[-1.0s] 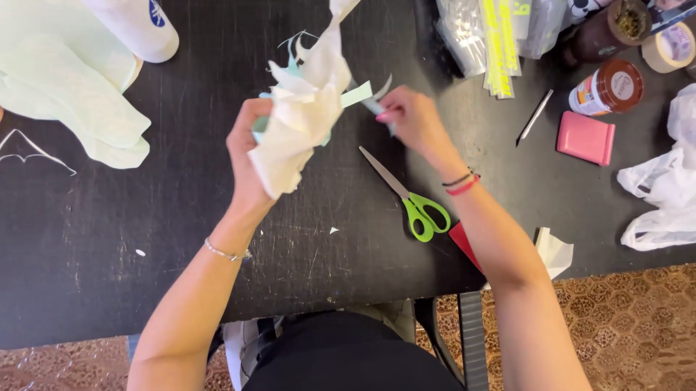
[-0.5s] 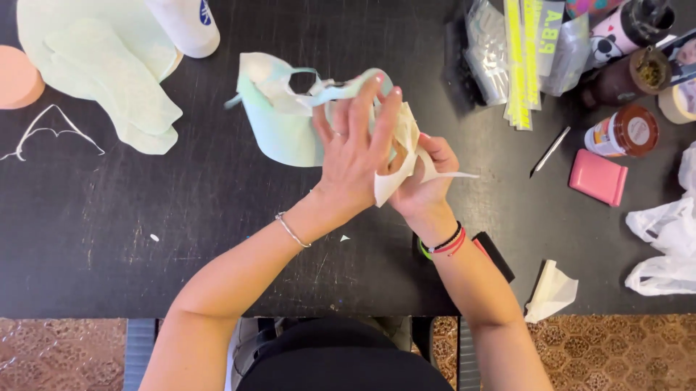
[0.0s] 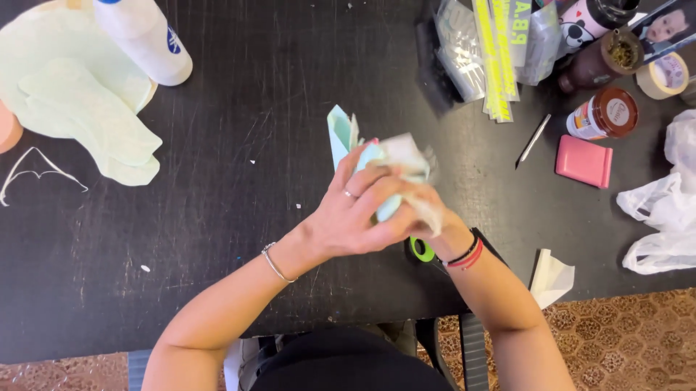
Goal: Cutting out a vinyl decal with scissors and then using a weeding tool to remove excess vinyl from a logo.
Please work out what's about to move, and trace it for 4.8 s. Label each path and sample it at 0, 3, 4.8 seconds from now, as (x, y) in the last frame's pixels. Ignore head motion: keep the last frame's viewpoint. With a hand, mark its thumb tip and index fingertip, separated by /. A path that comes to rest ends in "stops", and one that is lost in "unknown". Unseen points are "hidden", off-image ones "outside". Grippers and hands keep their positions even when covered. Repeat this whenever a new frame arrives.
left hand: (418, 218)/(412, 207) (410, 285)/(425, 276) (346, 195)/(364, 188)

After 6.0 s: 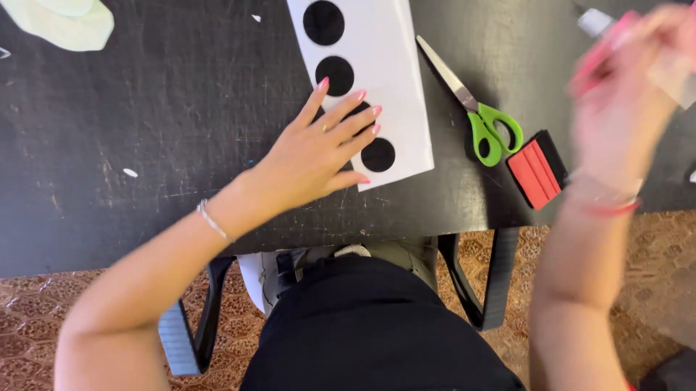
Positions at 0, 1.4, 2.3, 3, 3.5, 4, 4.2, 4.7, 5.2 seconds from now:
white sheet with black vinyl circles: (364, 81) (381, 81) (382, 71) (376, 62) (374, 59) (372, 40) (362, 21) (364, 22) (367, 27)
silver craft knife: (609, 30) (424, 180) (429, 170) (454, 106) (457, 106) (461, 106) (462, 105) (462, 106) (471, 113)
left hand: (367, 179)/(374, 127) (382, 161)/(388, 105) (388, 162)/(387, 92) (381, 160)/(381, 97) (383, 160)/(386, 91) (384, 157)/(389, 88) (382, 156)/(391, 87) (383, 157)/(392, 106) (382, 162)/(391, 110)
right hand: (625, 28)/(618, 39) (409, 168)/(417, 174) (416, 147)/(424, 148) (431, 103)/(420, 116) (431, 103)/(423, 117) (429, 103)/(421, 116) (431, 103)/(421, 115) (431, 105)/(422, 116) (441, 107)/(433, 120)

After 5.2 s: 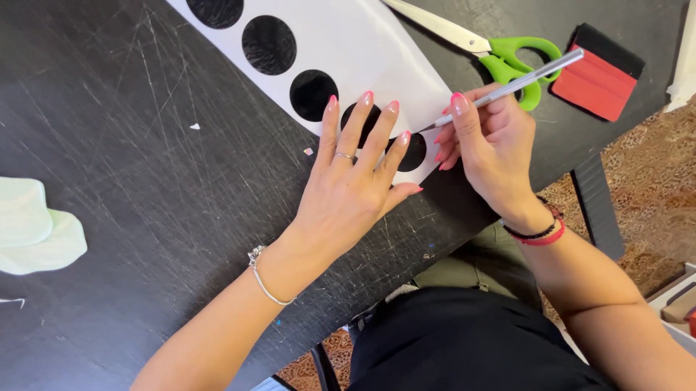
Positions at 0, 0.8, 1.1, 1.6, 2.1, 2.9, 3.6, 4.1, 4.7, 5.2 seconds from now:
white sheet with black vinyl circles: (326, 60) (328, 57) (326, 59) (326, 58) (327, 59) (328, 59) (391, 104) (411, 114) (389, 96) (376, 96)
silver craft knife: (503, 91) (497, 95) (489, 82) (488, 82) (475, 171) (490, 161) (478, 209) (465, 206) stops
left hand: (421, 186)/(403, 135) (426, 184)/(393, 129) (425, 182)/(396, 129) (428, 182)/(395, 133) (427, 178)/(399, 122) (423, 180)/(404, 133) (411, 167)/(400, 131) (413, 171)/(402, 126) (413, 169)/(401, 129) (401, 167)/(384, 188)
right hand: (457, 97)/(454, 111) (448, 100)/(441, 112) (442, 94)/(435, 109) (442, 93)/(435, 108) (436, 157)/(441, 148) (446, 147)/(451, 148) (436, 177)/(442, 182) (430, 176)/(445, 183) stops

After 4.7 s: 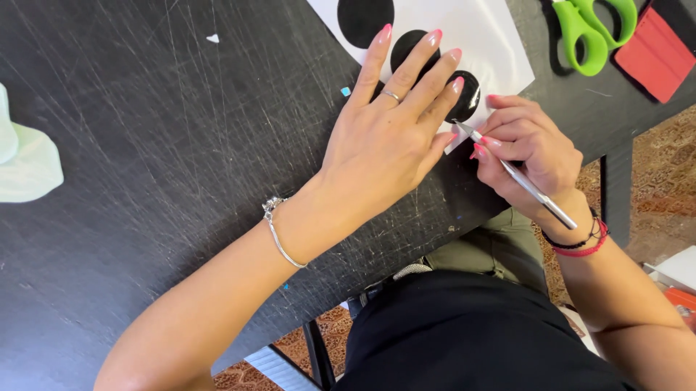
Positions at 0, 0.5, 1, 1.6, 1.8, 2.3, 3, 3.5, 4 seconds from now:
white sheet with black vinyl circles: (446, 38) (437, 31) (432, 26) (434, 24) (433, 23) (433, 18) outside outside outside
silver craft knife: (515, 174) (517, 177) (517, 176) (514, 175) (513, 175) (513, 175) (535, 147) (545, 142) (549, 136)
left hand: (461, 128)/(455, 79) (463, 118)/(435, 143) (468, 124)/(439, 141) (467, 123)/(440, 141) (468, 127)/(441, 138) (469, 124)/(440, 139) (469, 124)/(442, 139) (472, 121)/(441, 134) (472, 129)/(453, 122)
right hand: (477, 139)/(487, 150) (477, 142)/(489, 151) (475, 141)/(485, 148) (473, 140)/(484, 149) (473, 141)/(483, 149) (461, 147)/(477, 136) (474, 130)/(476, 121) (479, 123)/(482, 114) (485, 125)/(489, 112)

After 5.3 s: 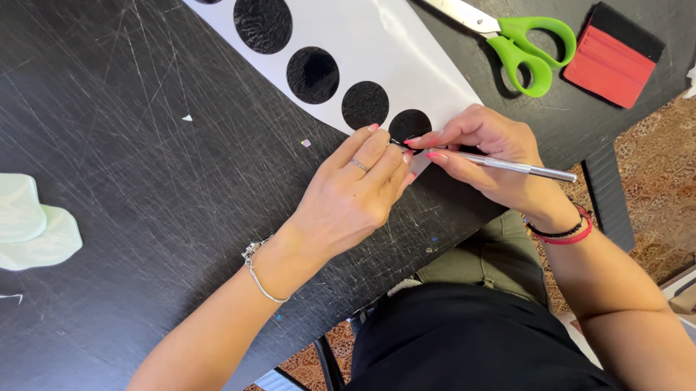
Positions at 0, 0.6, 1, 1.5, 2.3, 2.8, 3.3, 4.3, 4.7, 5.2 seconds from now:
white sheet with black vinyl circles: (350, 60) (349, 60) (350, 61) (351, 63) (350, 62) (354, 51) (352, 40) (348, 38) (349, 41) (348, 52)
silver craft knife: (493, 163) (492, 163) (494, 161) (492, 161) (497, 158) (553, 154) (540, 90) (493, 79) (508, 68) (513, 74)
left hand: (417, 160)/(402, 162) (417, 160)/(403, 161) (398, 148)/(388, 153) (409, 157)/(385, 151) (381, 134)/(390, 134) (398, 127)/(397, 138) (412, 134)/(401, 144) (410, 142)/(397, 139) (412, 140)/(398, 139) (416, 137)/(398, 129)
right hand: (434, 156)/(438, 143) (433, 157)/(438, 144) (434, 155)/(440, 142) (437, 150)/(440, 139) (443, 153)/(453, 141) (569, 116)/(479, 120) (484, 108)/(475, 115) (444, 96)/(454, 108) (460, 78)/(473, 93) (465, 75)/(479, 96)

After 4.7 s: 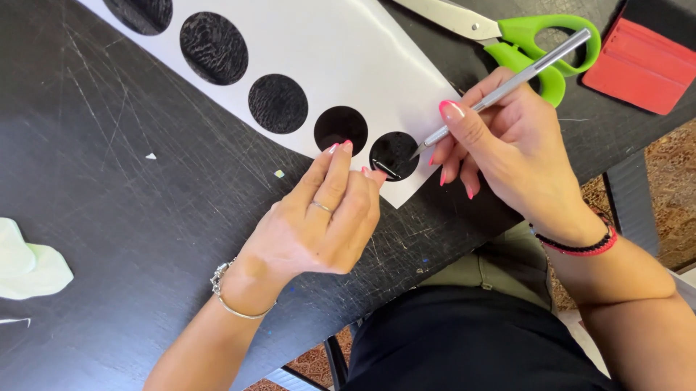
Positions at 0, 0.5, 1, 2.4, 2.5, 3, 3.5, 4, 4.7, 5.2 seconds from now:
white sheet with black vinyl circles: (310, 71) (308, 87) (361, 156) (370, 192) (370, 189) (355, 169) (357, 150) (362, 124) (339, 123) (331, 118)
silver craft knife: (500, 93) (504, 104) (466, 119) (456, 110) (455, 111) (480, 107) (478, 186) (470, 190) (484, 200) (461, 208)
left hand: (387, 178)/(371, 179) (389, 178)/(370, 169) (383, 189)/(368, 181) (358, 189)/(352, 194) (360, 188)/(353, 190) (356, 192)/(349, 193) (362, 186)/(351, 182) (370, 182)/(361, 177) (377, 170)/(365, 185) (362, 176)/(363, 190)
right hand: (444, 105)/(461, 119) (447, 104)/(467, 123) (455, 99)/(445, 137) (473, 90)/(444, 111) (467, 90)/(442, 113) (504, 113)/(479, 114) (424, 151)/(457, 163) (415, 159)/(438, 168) (423, 177)/(454, 185) (410, 185)/(421, 183)

